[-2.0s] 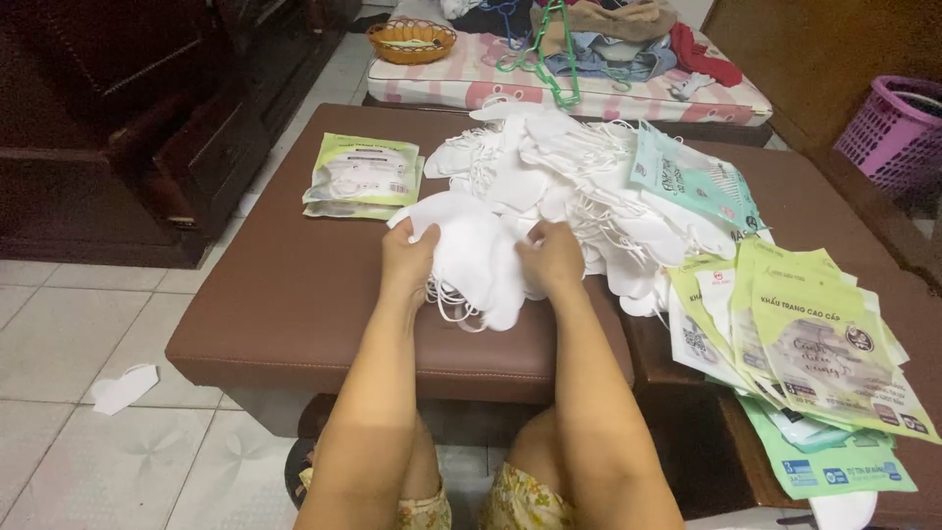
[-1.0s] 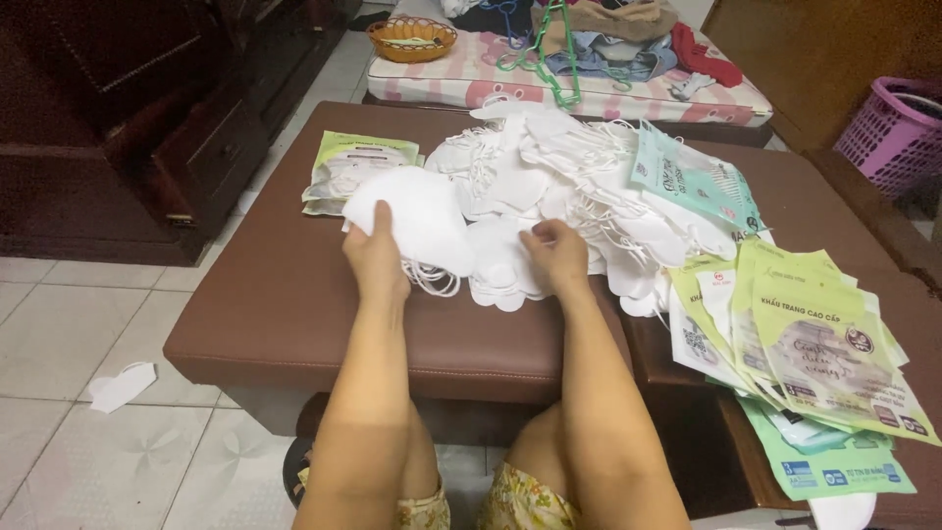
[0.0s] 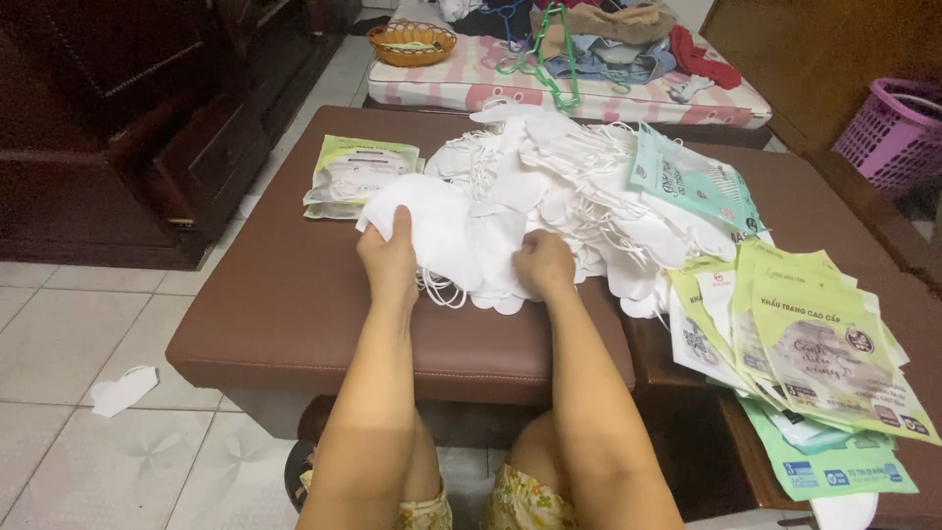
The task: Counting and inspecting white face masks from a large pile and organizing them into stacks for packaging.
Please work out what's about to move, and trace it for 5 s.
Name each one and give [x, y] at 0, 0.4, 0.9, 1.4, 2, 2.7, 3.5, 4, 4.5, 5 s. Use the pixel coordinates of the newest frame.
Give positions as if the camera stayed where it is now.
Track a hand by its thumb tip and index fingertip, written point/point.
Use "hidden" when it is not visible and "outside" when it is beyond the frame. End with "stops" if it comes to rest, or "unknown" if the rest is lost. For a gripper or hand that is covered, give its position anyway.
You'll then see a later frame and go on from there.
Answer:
stack of white face masks: [421, 227] [431, 228] [437, 230] [431, 224] [443, 235] [459, 234] [433, 223] [416, 216] [463, 244] [474, 267]
white face mask: [499, 243] [516, 195] hidden hidden hidden hidden hidden hidden hidden hidden
small bunch of white face masks: hidden hidden [513, 246] [543, 194] [508, 198] [497, 207] hidden hidden hidden hidden
white face mask: hidden hidden hidden hidden hidden hidden [505, 258] [516, 239] hidden hidden
left hand: [402, 206]/[393, 205] [413, 209]/[405, 209] [431, 214]/[416, 214] [420, 210]/[406, 212] [427, 214]/[414, 217] [440, 219]/[430, 219] [420, 209]/[404, 214] [401, 204]/[385, 208] [458, 223]/[438, 223] [460, 240]/[438, 220]
right hand: [527, 256]/[526, 244] [532, 212]/[546, 208] [506, 258]/[531, 239] [572, 203]/[571, 204] [548, 203]/[543, 214] [524, 212]/[535, 207] [520, 225]/[529, 226] [545, 224]/[548, 225] [494, 221]/[496, 222] [479, 269]/[483, 234]

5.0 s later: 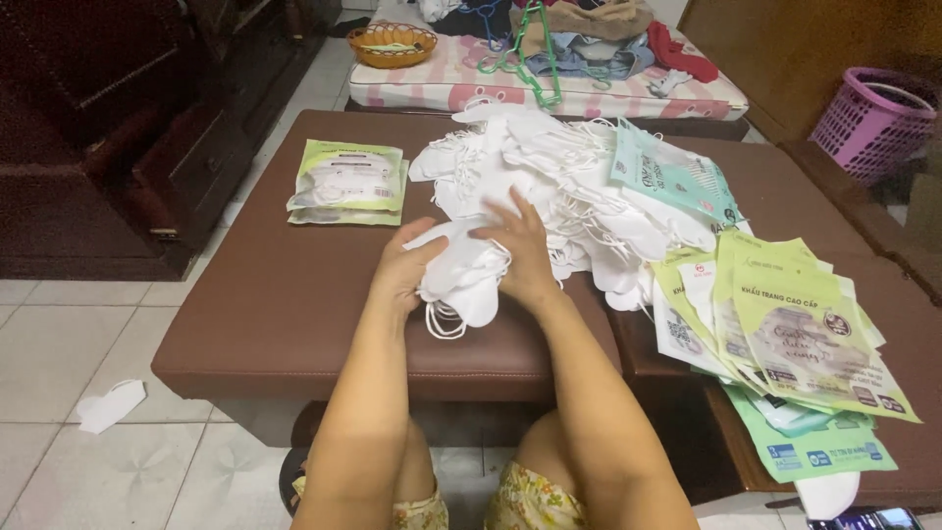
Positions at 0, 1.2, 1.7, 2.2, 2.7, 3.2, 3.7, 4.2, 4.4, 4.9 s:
stack of white face masks: [462, 266] [483, 243] [452, 230] stops
left hand: [448, 240]/[426, 221] [494, 280]/[464, 213] [445, 227]/[428, 218] [432, 211]/[442, 211] stops
right hand: [467, 269]/[469, 233] [489, 281]/[496, 264] [524, 216]/[520, 198] [495, 231]/[497, 211] [480, 256]/[488, 221] [483, 245]/[492, 207] [490, 226]/[494, 194] [479, 233]/[485, 202] [482, 235]/[491, 200] [486, 226]/[498, 191]

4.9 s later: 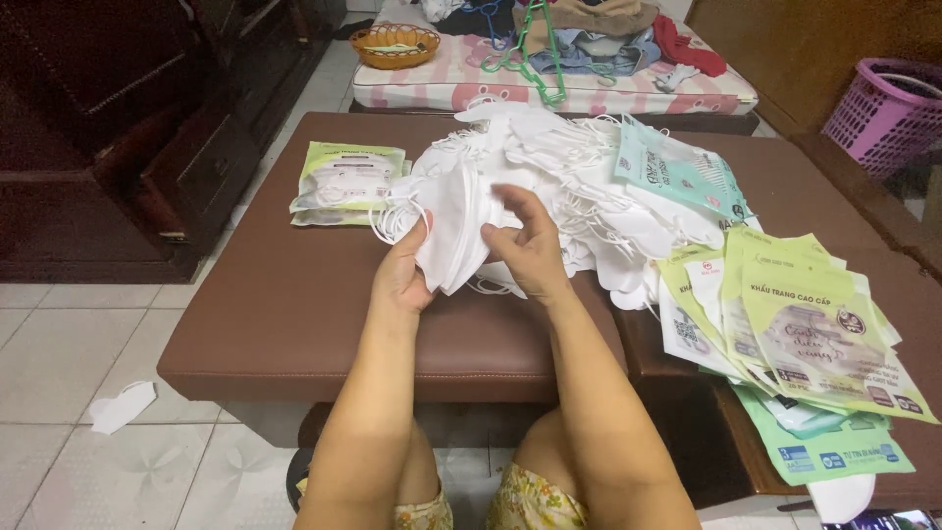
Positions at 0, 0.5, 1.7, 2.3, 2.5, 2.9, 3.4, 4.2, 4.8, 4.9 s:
stack of white face masks: [450, 225] [452, 226] [450, 226] [452, 229] [453, 228] [452, 230] [453, 231] [452, 237] [471, 244] [466, 239]
left hand: [430, 215]/[439, 213] [429, 211]/[440, 210] [428, 214]/[436, 211] [432, 215]/[437, 212] [431, 216]/[435, 213] [433, 216]/[435, 212] [434, 217]/[435, 213] [465, 236]/[436, 215] [472, 283]/[461, 250] [470, 274]/[453, 239]
right hand: [485, 226]/[497, 189] [484, 221]/[483, 220] [484, 225]/[492, 197] [493, 222]/[493, 206] [492, 225]/[491, 206] [486, 217]/[489, 210] [491, 217]/[489, 207] [514, 224]/[509, 200] [472, 281]/[480, 244] [472, 267]/[485, 228]

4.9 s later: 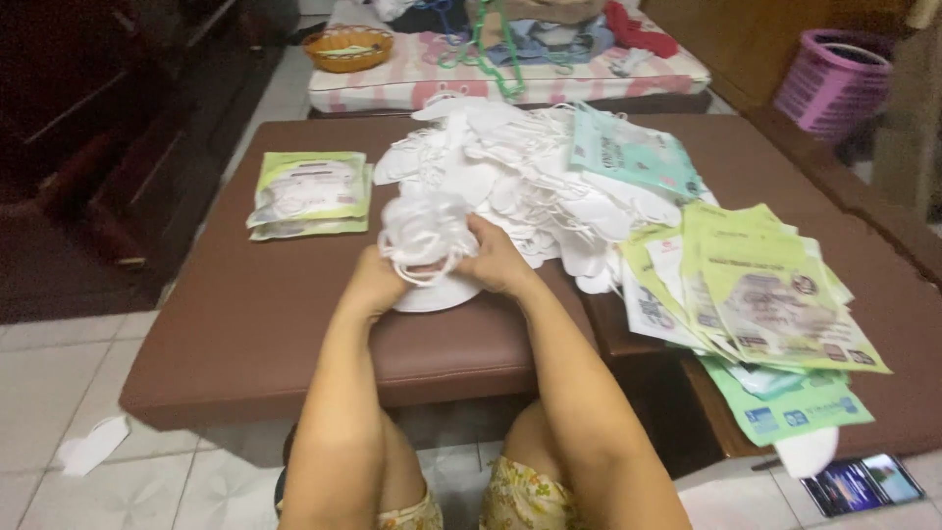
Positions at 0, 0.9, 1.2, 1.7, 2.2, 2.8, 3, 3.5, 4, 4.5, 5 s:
stack of white face masks: [428, 240] [448, 264] [446, 266] [442, 265] [448, 265] [437, 261] [423, 241] [470, 221] [491, 199] [465, 235] [447, 267]
teal mask pouch: [633, 153] [633, 153] [633, 153] [633, 153] [633, 153] [631, 152] [594, 93] [368, 201] [359, 271] [356, 266] [318, 263]
light green mask pouch: [777, 290] [777, 290] [793, 292] [784, 284] [774, 306] [763, 310] stops
left hand: [435, 274]/[417, 241] [702, 352]/[702, 339] [727, 351]/[789, 329] [729, 320]/[741, 314] [689, 261]/[684, 257] [579, 151]/[564, 148] [521, 101]/[515, 96] [364, 246]/[371, 245] [394, 309]/[376, 287] [398, 281]/[394, 282] [370, 270]/[366, 250]
right hand: [436, 268]/[447, 228] [455, 259]/[472, 241] [459, 259]/[470, 240] [458, 261]/[472, 242] [458, 260]/[476, 240] [455, 263]/[465, 249] [456, 260]/[460, 250] [480, 222]/[505, 219] [491, 212]/[512, 201] [483, 240]/[501, 217] [465, 273]/[474, 251]

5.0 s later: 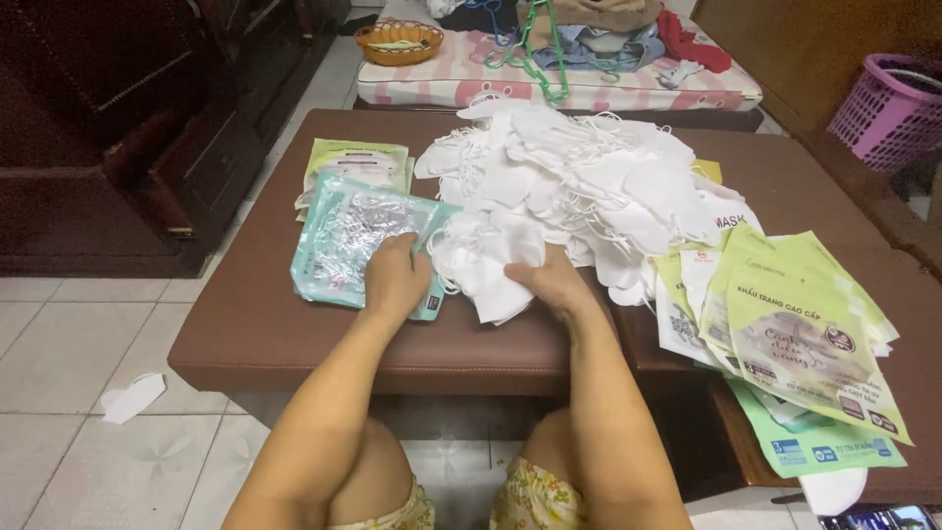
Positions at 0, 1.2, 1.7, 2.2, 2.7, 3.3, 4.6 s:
stack of white face masks: [489, 261] [442, 242] [459, 247] [460, 261] [436, 239] hidden hidden
teal mask pouch: [368, 246] [440, 234] [476, 242] [488, 253] [477, 241] [500, 194] [464, 294]
left hand: [417, 256]/[413, 237] [482, 278]/[488, 247] [497, 287]/[512, 261] [503, 295]/[514, 271] [486, 278]/[489, 258] [443, 249]/[444, 253] [412, 288]/[418, 251]
right hand: [507, 268]/[516, 247] [474, 270]/[482, 256] [474, 262]/[476, 263] [500, 245]/[484, 251] [475, 258]/[470, 257] [480, 244]/[473, 228] [509, 258]/[485, 235]

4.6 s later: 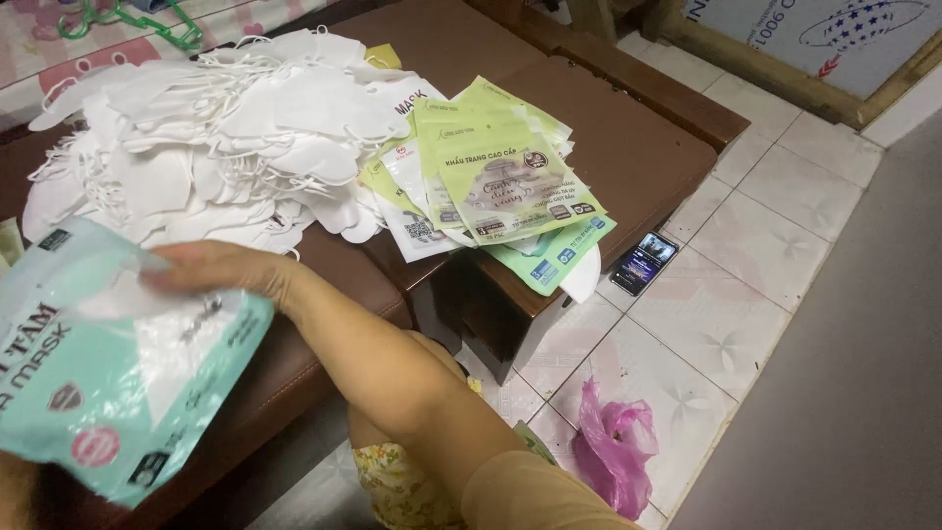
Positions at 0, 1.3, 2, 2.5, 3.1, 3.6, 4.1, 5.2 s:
teal mask pouch: [125, 361] [121, 272] [92, 347] [38, 353] [44, 304] [86, 335] outside [108, 197]
left hand: [64, 389]/[32, 342] [73, 401]/[77, 369] outside/[54, 332] outside/[30, 345] outside outside [14, 372]/[7, 345] outside
right hand: [163, 279]/[136, 261] [166, 232]/[164, 221] [141, 272]/[129, 259] [96, 339]/[86, 265] [111, 315]/[89, 264] [115, 346]/[117, 324] [116, 308]/[99, 262] [159, 175]/[211, 153]

